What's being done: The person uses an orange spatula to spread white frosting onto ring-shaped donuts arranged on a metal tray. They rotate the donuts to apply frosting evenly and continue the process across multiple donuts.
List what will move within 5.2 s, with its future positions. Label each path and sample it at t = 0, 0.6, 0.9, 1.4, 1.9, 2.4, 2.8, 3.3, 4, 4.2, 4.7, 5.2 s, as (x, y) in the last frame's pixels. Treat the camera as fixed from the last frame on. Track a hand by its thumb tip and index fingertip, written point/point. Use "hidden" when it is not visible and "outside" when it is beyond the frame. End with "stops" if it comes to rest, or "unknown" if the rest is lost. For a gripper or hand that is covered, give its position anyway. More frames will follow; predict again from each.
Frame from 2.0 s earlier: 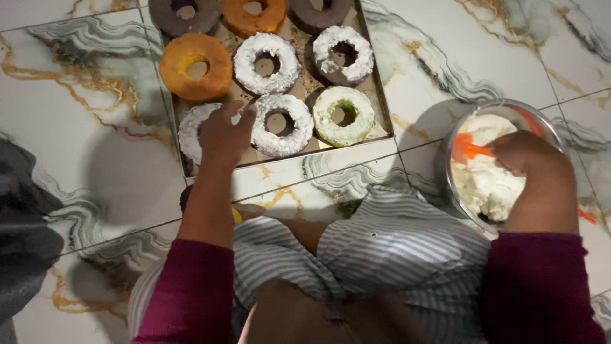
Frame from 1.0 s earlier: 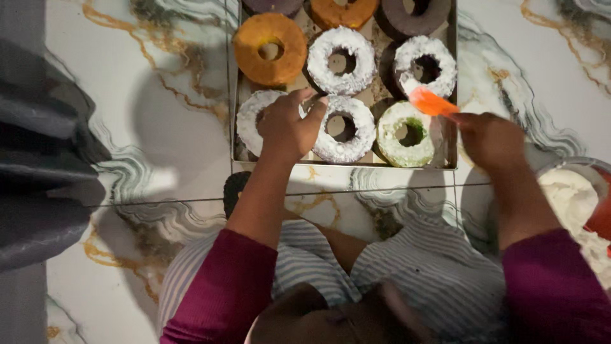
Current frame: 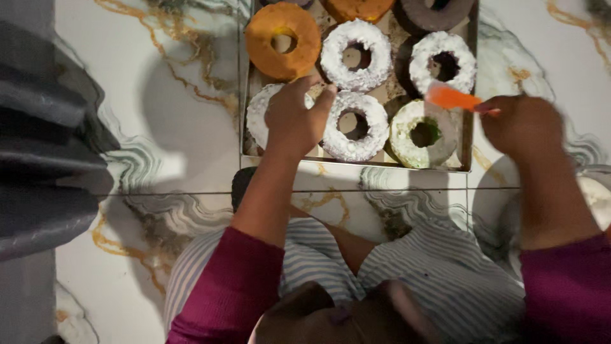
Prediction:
orange frosting spatula: (463, 100) (480, 108) (468, 107) (495, 108) (476, 106) (474, 67) (433, 78) (485, 73) (445, 124) (480, 130) (553, 223) (605, 263)
left hand: (331, 91)/(317, 81) (330, 90)/(313, 80) (328, 89)/(310, 81) (328, 92)/(311, 81) (328, 87)/(310, 79) (327, 91)/(308, 81) (325, 88)/(308, 78) (324, 89)/(307, 79) (313, 86)/(298, 75) (304, 85)/(290, 82) (383, 181)/(376, 160) (390, 170)/(376, 155)
right hand: (480, 116)/(478, 111) (496, 125)/(495, 125) (488, 129)/(487, 126) (503, 129)/(500, 125) (486, 135)/(488, 130) (481, 89)/(484, 87) (450, 100)/(449, 94) (500, 96)/(503, 96) (461, 142)/(463, 139) (498, 156)/(495, 151) (572, 243)/(565, 231) outside/(606, 267)

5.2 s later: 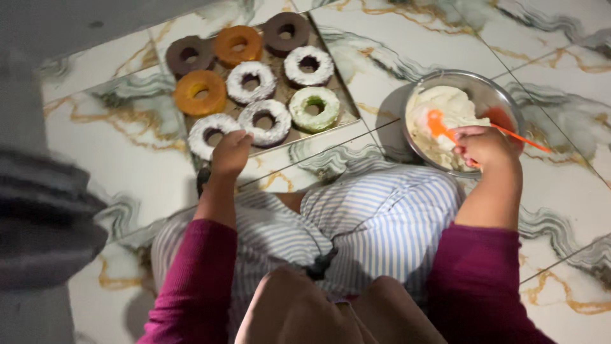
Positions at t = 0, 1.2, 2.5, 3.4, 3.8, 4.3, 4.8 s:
orange frosting spatula: (445, 131) (298, 71) (164, 99) (147, 100) (159, 97) (171, 98) (176, 107)
left hand: (249, 136)/(244, 133) (181, 160)/(175, 167) (126, 122)/(112, 119) (118, 110)/(105, 109) (121, 105)/(108, 104) (108, 102)/(92, 102) (99, 99)/(84, 98)
right hand: (457, 138)/(450, 134) (309, 82)/(306, 79) (184, 106)/(177, 102) (169, 102)/(162, 101) (184, 101)/(189, 98) (190, 101)/(192, 101) (188, 111)/(182, 110)

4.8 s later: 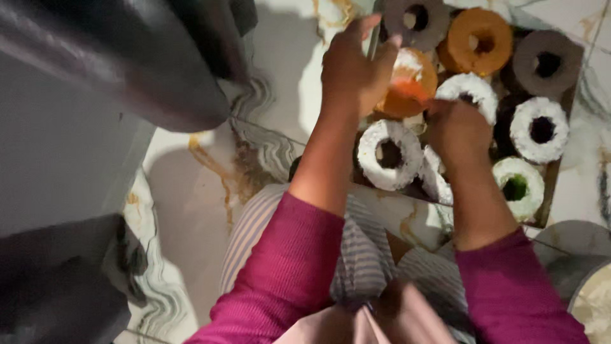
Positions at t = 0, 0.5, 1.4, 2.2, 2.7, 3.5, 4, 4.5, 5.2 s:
orange frosting spatula: (415, 93) (409, 75) (418, 81) (454, 95) (454, 89) outside outside (507, 136) (419, 64)
left hand: (393, 45)/(371, 19) (398, 45)/(377, 24) (407, 52)/(388, 33) (404, 58)/(384, 39) (403, 62)/(386, 43) (408, 103)/(402, 85) (399, 113)/(392, 98) (393, 63)/(378, 41) (401, 31)/(382, 12)
right hand: (424, 111)/(415, 100) (425, 98)/(422, 87) (442, 93)/(445, 90) (461, 105)/(463, 102) (466, 107)/(465, 105) outside outside (530, 168)/(524, 151) (427, 97)/(422, 82)

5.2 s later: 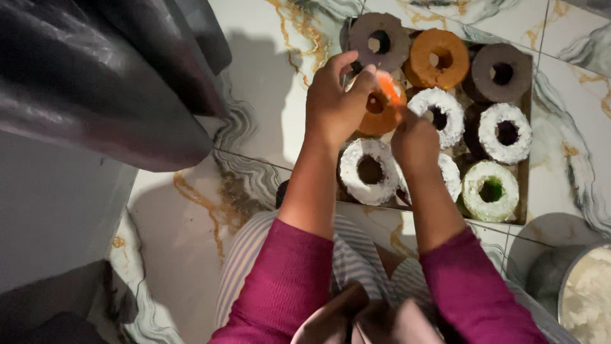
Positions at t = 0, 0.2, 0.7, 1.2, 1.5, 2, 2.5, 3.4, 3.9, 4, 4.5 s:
orange frosting spatula: (391, 93) (382, 99) (388, 82) (393, 104) (388, 102) (407, 102) (397, 95) (390, 113) (391, 113) (389, 99) (385, 85)
right hand: (401, 122)/(396, 108) (395, 123)/(390, 106) (394, 115)/(390, 102) (408, 130)/(401, 114) (406, 121)/(401, 109) (423, 132)/(417, 120) (414, 117)/(410, 107) (401, 126)/(399, 119) (413, 127)/(406, 118) (410, 116)/(405, 107) (411, 104)/(403, 98)

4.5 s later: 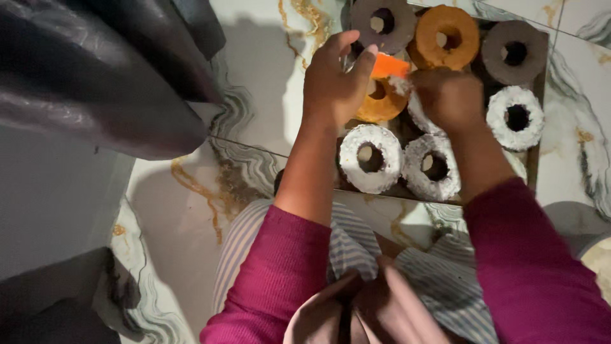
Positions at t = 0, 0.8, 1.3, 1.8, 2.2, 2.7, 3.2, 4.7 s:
orange frosting spatula: (393, 67) (467, 119) outside (607, 282) (551, 205) (412, 111) (397, 130) (406, 118)
left hand: (373, 49)/(352, 31) (402, 77)/(383, 56) (415, 157)/(414, 139) (417, 150)/(410, 127) (376, 92)/(363, 71) (377, 62)/(361, 41) stops
right hand: (421, 87)/(412, 80) (493, 151)/(492, 140) outside outside (573, 241)/(569, 228) (417, 150)/(415, 127) (413, 154)/(405, 137) (412, 148)/(408, 137)

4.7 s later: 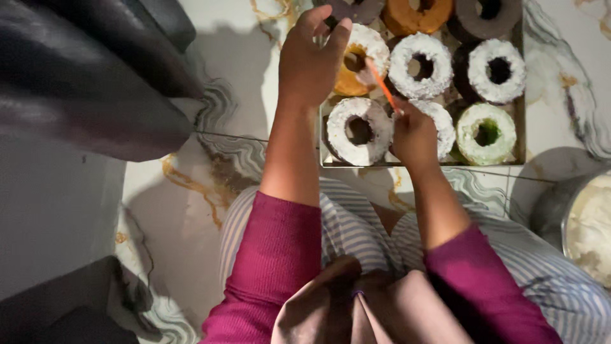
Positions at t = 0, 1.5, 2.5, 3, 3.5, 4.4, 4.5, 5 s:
orange frosting spatula: (384, 88) (380, 65) (373, 94) (380, 96) (374, 96) (369, 89) (392, 93) (422, 92)
left hand: (344, 30)/(324, 15) (338, 23)/(317, 4) (340, 20)/(319, 2) (338, 23)/(316, 7) (336, 21)/(314, 4) (344, 23)/(320, 6) (341, 25)/(320, 9) (346, 25)/(325, 9)
right hand: (394, 118)/(389, 108) (389, 102)/(382, 89) (402, 122)/(386, 104) (408, 119)/(393, 105) (406, 113)/(388, 101) (404, 110)/(385, 97) (427, 118)/(407, 101) (456, 112)/(439, 101)

